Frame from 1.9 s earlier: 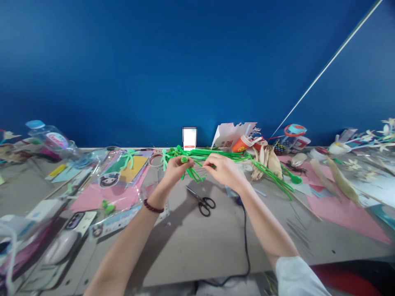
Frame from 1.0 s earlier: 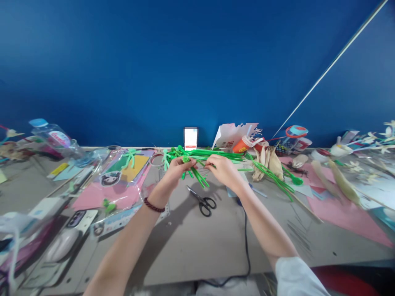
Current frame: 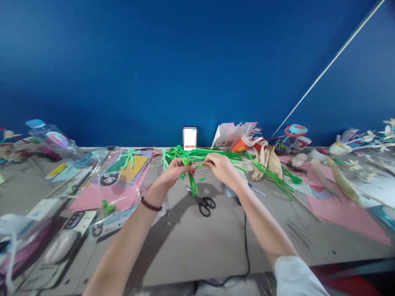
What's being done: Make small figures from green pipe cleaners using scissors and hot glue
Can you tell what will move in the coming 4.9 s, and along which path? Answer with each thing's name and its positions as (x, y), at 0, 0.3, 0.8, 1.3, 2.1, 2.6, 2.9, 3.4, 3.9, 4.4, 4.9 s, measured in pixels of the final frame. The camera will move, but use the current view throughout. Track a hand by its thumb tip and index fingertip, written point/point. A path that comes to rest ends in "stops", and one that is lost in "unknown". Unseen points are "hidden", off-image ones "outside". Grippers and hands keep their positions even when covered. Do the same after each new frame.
green pipe cleaner figure with coiled head: (191, 175) (189, 172) (194, 176) (195, 179) (192, 170) (178, 179) (182, 180) (183, 182) (183, 182) (199, 200) (204, 204)
single green pipe cleaner: (202, 164) (203, 161) (203, 163) (206, 160) (205, 155) (188, 147) (185, 146) (184, 147) (188, 151) (207, 164) (209, 171)
left hand: (196, 166)/(194, 169) (197, 166)/(194, 168) (197, 164)/(195, 167) (200, 171)/(198, 173) (197, 163)/(197, 165) (170, 169)/(170, 174) (174, 178)/(174, 174) (175, 178)/(171, 175) (175, 179)/(172, 176) (189, 191)/(187, 189) (194, 194)/(192, 192)
right hand: (206, 162)/(207, 167) (210, 161)/(210, 166) (208, 164)/(207, 168) (211, 157)/(210, 160) (209, 157)/(205, 155) (202, 202)/(203, 199) (203, 206)/(205, 201) (211, 205)/(211, 203) (200, 207)/(203, 207) (197, 209)/(204, 210) (198, 208)/(205, 215)

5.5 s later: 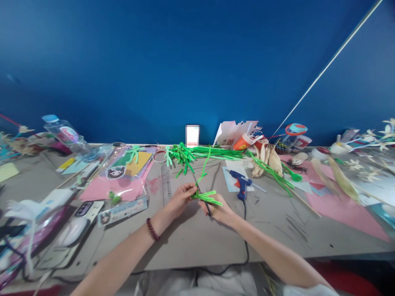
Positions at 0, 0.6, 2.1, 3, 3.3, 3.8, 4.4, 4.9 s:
green pipe cleaner figure with coiled head: (205, 197) (199, 183) (206, 219) (201, 185) (200, 183) (200, 187) (193, 185) (180, 184)
black-handled scissors: (206, 203) (207, 188) (201, 199) stops
single green pipe cleaner: (205, 165) (198, 168) (198, 168) (198, 168) (198, 168) (198, 168) (198, 168) (194, 173)
left hand: (199, 189)/(198, 192) (189, 181)/(187, 181) (200, 199)/(204, 194) (192, 184)/(191, 182) (194, 186)/(191, 184) (195, 187)/(194, 185) (194, 186)/(193, 186) (184, 176)/(183, 176)
right hand: (199, 203)/(205, 211) (206, 192)/(210, 198) (204, 191)/(200, 189) (219, 177)/(212, 183) (209, 185)/(206, 185) (208, 189)/(206, 192) (204, 183)/(203, 188) (199, 176)/(194, 176)

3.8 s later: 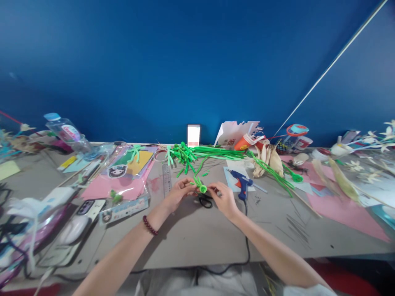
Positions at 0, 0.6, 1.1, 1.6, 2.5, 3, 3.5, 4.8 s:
green pipe cleaner figure with coiled head: (201, 187) (195, 185) (181, 183) (180, 181) (184, 187) (189, 183) (195, 186) (194, 184)
single green pipe cleaner: (199, 169) (199, 169) (195, 173) (192, 168) (192, 172) (194, 177) (198, 182) (196, 175)
left hand: (197, 187)/(195, 185) (196, 186)/(195, 186) (185, 175)/(184, 176) (183, 174)/(182, 174) (190, 179)/(190, 178) (197, 186)/(196, 184) (198, 190)/(200, 188) (197, 187)/(199, 185)
right hand: (209, 189)/(207, 191) (205, 183)/(205, 188) (200, 176)/(195, 176) (198, 167)/(195, 168) (197, 174)/(195, 176) (197, 176)/(196, 181) (198, 178)/(198, 181) (201, 176)/(198, 180)

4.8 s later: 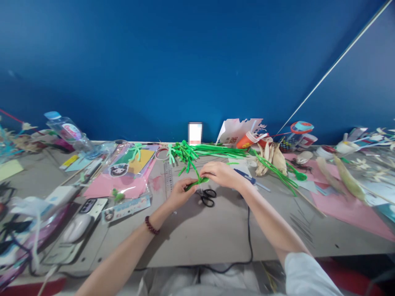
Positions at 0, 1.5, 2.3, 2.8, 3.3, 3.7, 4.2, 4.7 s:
green pipe cleaner figure with coiled head: (196, 183) (197, 181) (187, 172) (186, 170) (186, 170) (187, 171) (187, 172) (190, 173)
single green pipe cleaner: (197, 173) (193, 177) (197, 176) (195, 183) (195, 184) (197, 179) (204, 171) (200, 172)
left hand: (199, 186)/(201, 184) (195, 186)/(200, 187) (186, 177)/(189, 176) (183, 176)/(186, 177) (183, 176)/(185, 176) (183, 178)/(185, 179) (186, 179)/(191, 179) (191, 177)/(193, 182)
right hand: (203, 174)/(200, 179) (200, 178)/(199, 181) (193, 177)/(191, 181) (188, 182)/(184, 183) (188, 183)/(185, 187) (190, 179)/(187, 179) (196, 170)/(195, 171) (195, 175)/(190, 170)

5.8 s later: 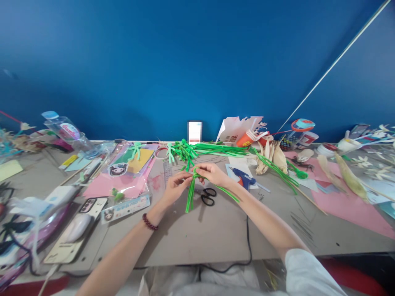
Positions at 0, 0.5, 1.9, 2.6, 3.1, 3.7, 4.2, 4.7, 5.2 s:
green pipe cleaner figure with coiled head: (191, 189) (194, 191) (188, 188) (188, 184) (187, 187) (186, 189) (181, 179) (179, 175) (182, 174)
single green pipe cleaner: (223, 190) (221, 193) (223, 194) (198, 173) (203, 180) (200, 200) (218, 162) (207, 166) (200, 159)
left hand: (193, 179)/(194, 179) (193, 180)/(194, 182) (193, 179)/(194, 178) (193, 177)/(194, 179) (194, 178)/(194, 180) (195, 179)/(196, 181) (183, 174)/(193, 176) (191, 177)/(191, 176) (193, 179)/(193, 184)
right hand: (194, 171)/(192, 173) (194, 171)/(193, 174) (195, 178)/(193, 177) (198, 168)/(193, 170) (196, 171)/(194, 172) (204, 181)/(195, 184) (200, 177)/(195, 179) (193, 179)/(191, 179) (194, 178)/(195, 180)

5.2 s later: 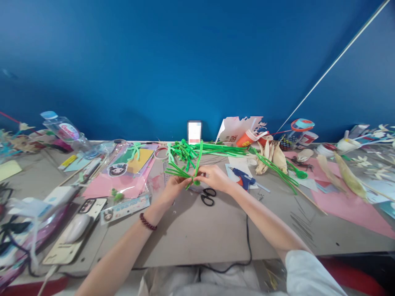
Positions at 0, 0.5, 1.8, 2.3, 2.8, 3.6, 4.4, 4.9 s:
green pipe cleaner figure with coiled head: (182, 174) (188, 180) (186, 184) (180, 174) (182, 174) (178, 172) (185, 183) (177, 171)
single green pipe cleaner: (199, 160) (204, 158) (205, 183) (207, 158) (198, 168) (207, 158) (209, 159) (209, 173)
left hand: (193, 179)/(193, 184) (197, 185)/(197, 183) (188, 182)/(193, 180) (190, 178)/(191, 179) (190, 178)/(191, 178) (187, 175)/(188, 177) (192, 182)/(195, 184) (188, 174)/(188, 176)
right hand: (194, 178)/(195, 180) (192, 178)/(196, 178) (197, 175)/(194, 180) (196, 172)/(197, 174) (193, 176)/(200, 182) (194, 172)/(197, 173) (196, 170)/(199, 173) (194, 174)/(199, 179)

